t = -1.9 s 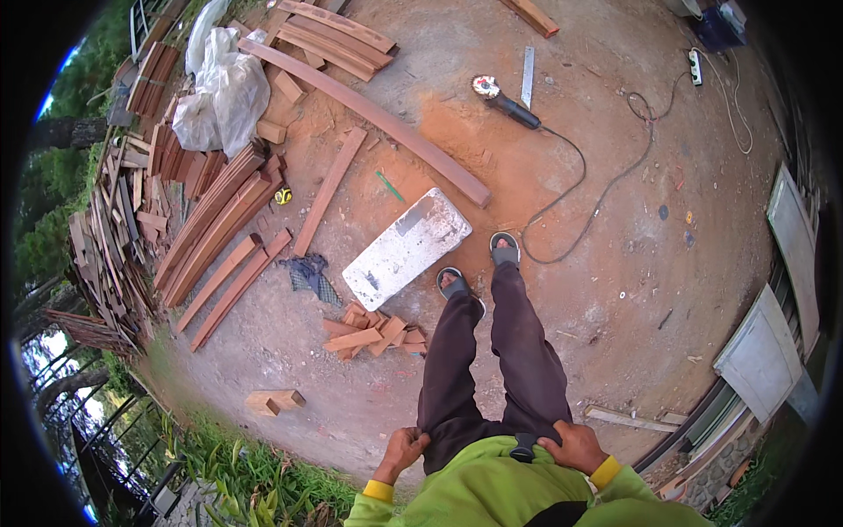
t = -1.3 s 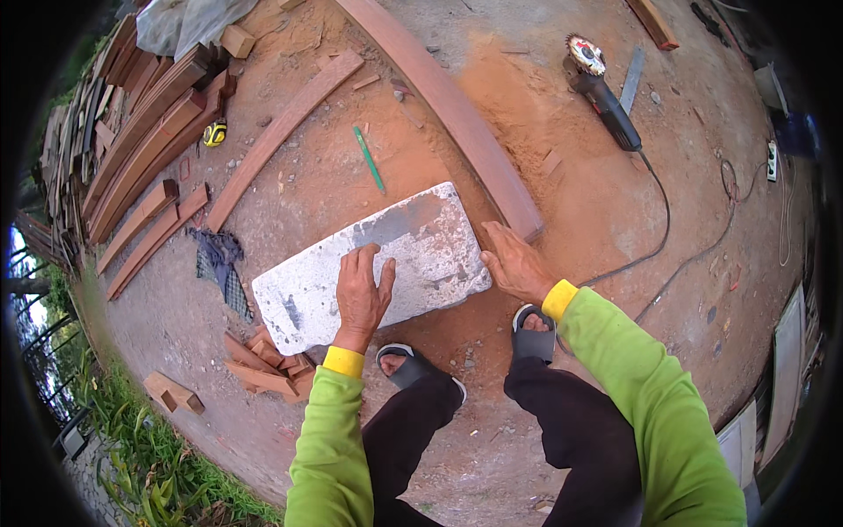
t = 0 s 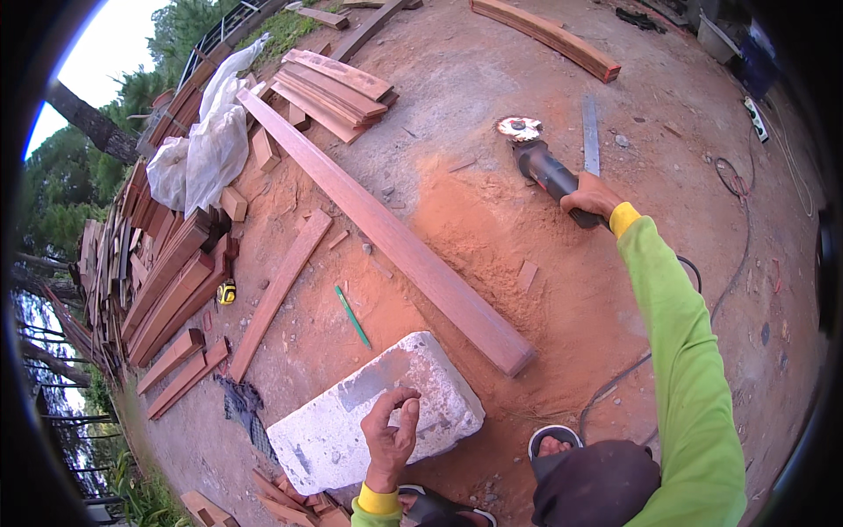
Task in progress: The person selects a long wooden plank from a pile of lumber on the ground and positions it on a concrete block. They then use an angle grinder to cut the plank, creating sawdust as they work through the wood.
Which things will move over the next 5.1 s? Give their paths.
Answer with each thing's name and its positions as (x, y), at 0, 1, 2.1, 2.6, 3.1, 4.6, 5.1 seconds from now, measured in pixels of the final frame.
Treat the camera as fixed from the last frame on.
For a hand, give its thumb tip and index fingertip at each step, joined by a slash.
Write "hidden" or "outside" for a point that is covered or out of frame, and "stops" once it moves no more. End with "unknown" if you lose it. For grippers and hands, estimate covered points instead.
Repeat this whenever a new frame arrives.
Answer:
corded angle grinder: (549, 171) (624, 305) (682, 332) (681, 338) (679, 337) (630, 314) (649, 285)
left hand: (415, 399)/(412, 394) (619, 375)/(621, 349) (657, 399)/(654, 356) (658, 400)/(656, 358) (656, 404)/(653, 356) (639, 391)/(625, 347) (427, 276)/(386, 233)
right hand: (565, 207)/(571, 194) (648, 326)/(622, 318) (708, 309)/(669, 305) (707, 312)/(670, 309) (708, 311)/(668, 309) (617, 306)/(617, 305) (639, 285)/(649, 273)

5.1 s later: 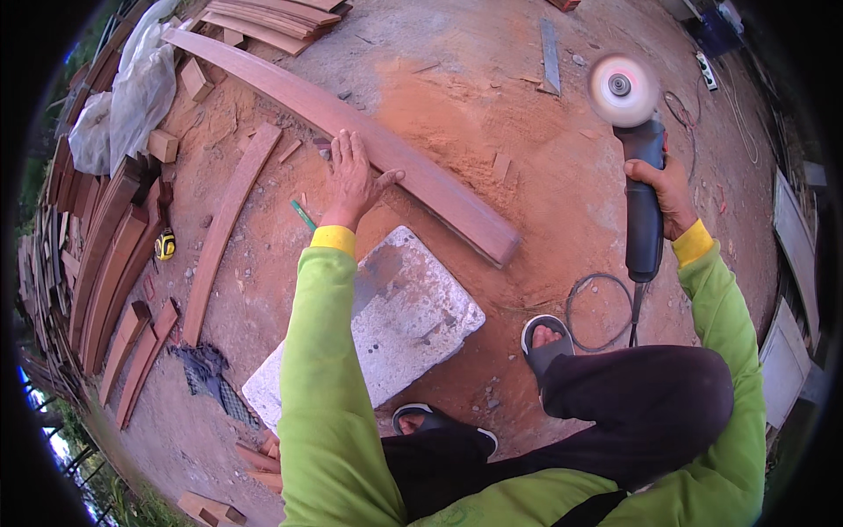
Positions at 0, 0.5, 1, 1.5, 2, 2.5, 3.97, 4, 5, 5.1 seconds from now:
corded angle grinder: (640, 165) (666, 192) (611, 234) (600, 246) (592, 228) (577, 244) stops
long reddish wooden plank: (349, 125) (353, 131) (370, 143) (366, 141) (356, 135) (365, 141) (365, 139) (365, 139) hidden hidden
left hand: (398, 173)/(351, 133) (399, 175)/(339, 129) (384, 175)/(329, 124) stops
right hand: (628, 166)/(630, 161) (653, 200)/(668, 180) (602, 252)/(618, 223) (595, 267)/(609, 235) (587, 254)/(599, 220) (579, 269)/(589, 231) (580, 276)/(588, 241) stops

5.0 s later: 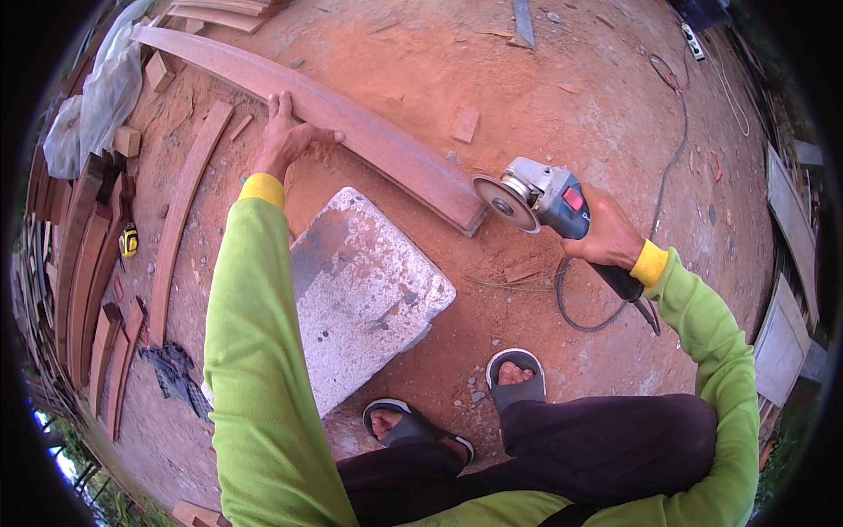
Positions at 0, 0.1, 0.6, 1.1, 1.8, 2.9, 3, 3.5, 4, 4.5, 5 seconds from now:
corded angle grinder: (564, 208) (563, 208) (563, 207) (559, 206) (557, 205) (551, 196) (549, 196) (553, 199) (552, 199) (551, 194) (549, 191)
right hand: (573, 239)/(579, 201) (572, 240)/(579, 201) (571, 239)/(578, 198) (568, 236)/(575, 192) (566, 234)/(575, 194) (564, 229)/(569, 181) (564, 228)/(568, 181) (566, 232)/(570, 185) (565, 230)/(571, 187) (563, 226)/(571, 187) (562, 223)/(565, 181)

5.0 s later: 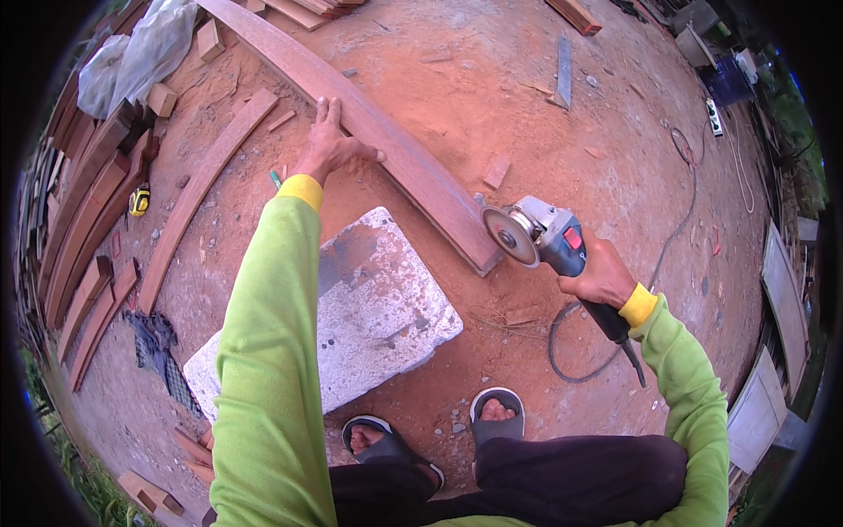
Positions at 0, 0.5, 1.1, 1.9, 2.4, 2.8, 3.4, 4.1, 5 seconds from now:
corded angle grinder: (561, 246) (558, 243) (561, 248) (556, 240) (553, 236) (550, 231) (545, 226) (541, 221) (541, 218)
right hand: (568, 277)/(577, 240) (563, 273)/(574, 235) (568, 280)/(580, 242) (561, 272)/(575, 238) (559, 268)/(570, 232) (557, 265)/(569, 227) (552, 260)/(567, 225) (549, 253)/(562, 220) (549, 252)/(557, 216)

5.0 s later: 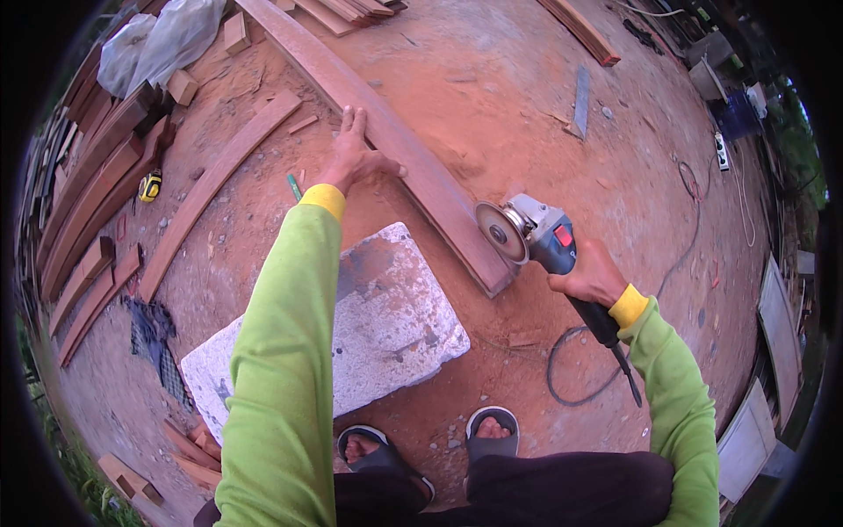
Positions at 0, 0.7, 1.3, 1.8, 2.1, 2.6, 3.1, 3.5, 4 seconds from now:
corded angle grinder: (552, 245) (549, 237) (546, 233) (543, 226) (542, 224) (541, 225) (538, 220) stops
right hand: (557, 278)/(567, 244) (552, 272)/(562, 234) (550, 266)/(560, 229) (547, 261)/(557, 232) (546, 260)/(555, 223) (545, 259)/(555, 225) (543, 252)/(552, 217) stops

